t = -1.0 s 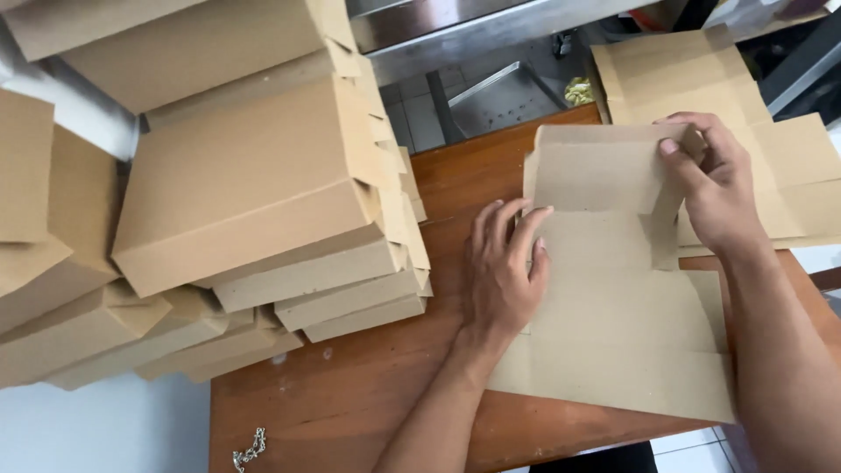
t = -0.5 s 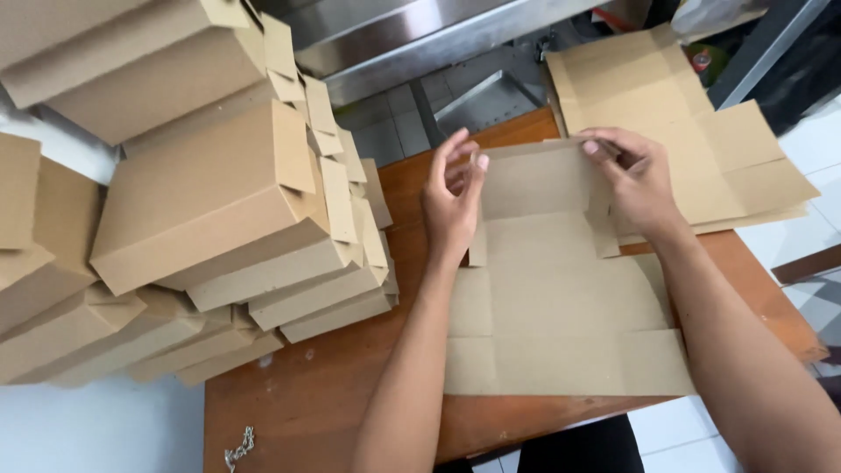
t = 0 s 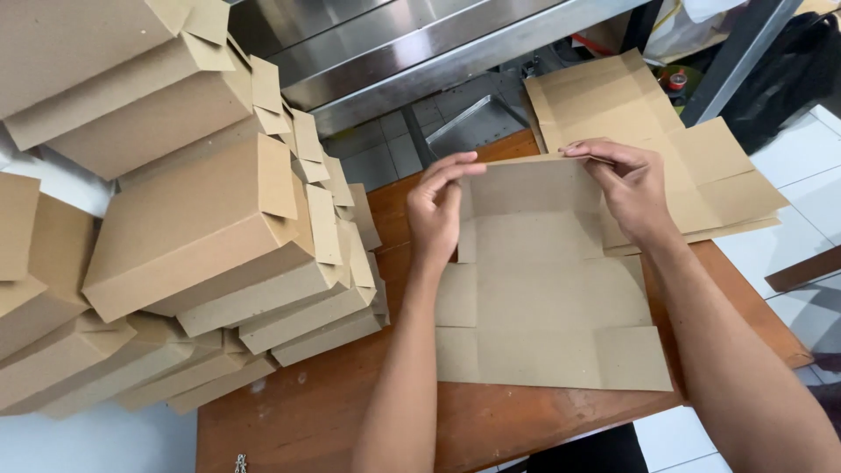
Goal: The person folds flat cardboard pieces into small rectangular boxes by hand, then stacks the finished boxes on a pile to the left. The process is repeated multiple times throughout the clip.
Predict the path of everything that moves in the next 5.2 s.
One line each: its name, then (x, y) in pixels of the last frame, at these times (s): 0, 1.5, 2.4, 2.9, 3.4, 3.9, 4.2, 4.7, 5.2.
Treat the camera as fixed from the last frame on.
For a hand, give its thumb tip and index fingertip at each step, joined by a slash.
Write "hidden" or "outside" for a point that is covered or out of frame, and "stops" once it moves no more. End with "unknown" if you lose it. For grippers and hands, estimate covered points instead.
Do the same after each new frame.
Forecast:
flat die-cut cardboard box blank: (539, 260) (519, 265) (535, 238) (529, 229) (525, 258) (535, 276) (516, 263) (509, 243) (510, 253)
left hand: (459, 182)/(484, 174) (463, 198)/(453, 178) (452, 205)/(441, 172) (454, 251)/(433, 213) (455, 283)/(433, 233) (450, 273)/(442, 242) (415, 271)/(440, 245) (416, 260)/(424, 246) (477, 250)/(468, 258)
right hand: (574, 156)/(566, 151) (544, 187)/(540, 167) (579, 142)/(585, 144) (601, 146)/(636, 88) (547, 178)/(539, 171) (536, 200)/(528, 173) (570, 180)/(566, 152) (622, 305)/(638, 276) (610, 337)/(634, 313)

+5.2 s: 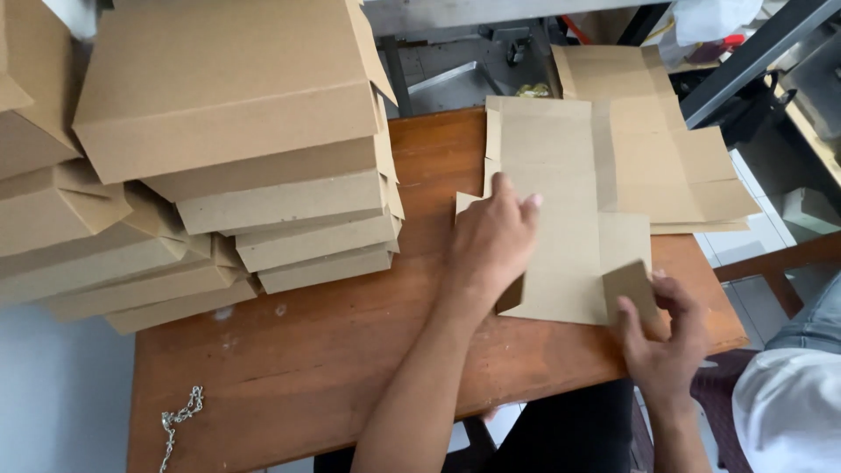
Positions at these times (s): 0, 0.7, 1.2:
left hand: (531, 197)/(510, 206) (550, 315)/(549, 285) (509, 271)/(532, 219)
right hand: (623, 303)/(653, 283) (571, 332)/(578, 298) (576, 316)/(619, 250)

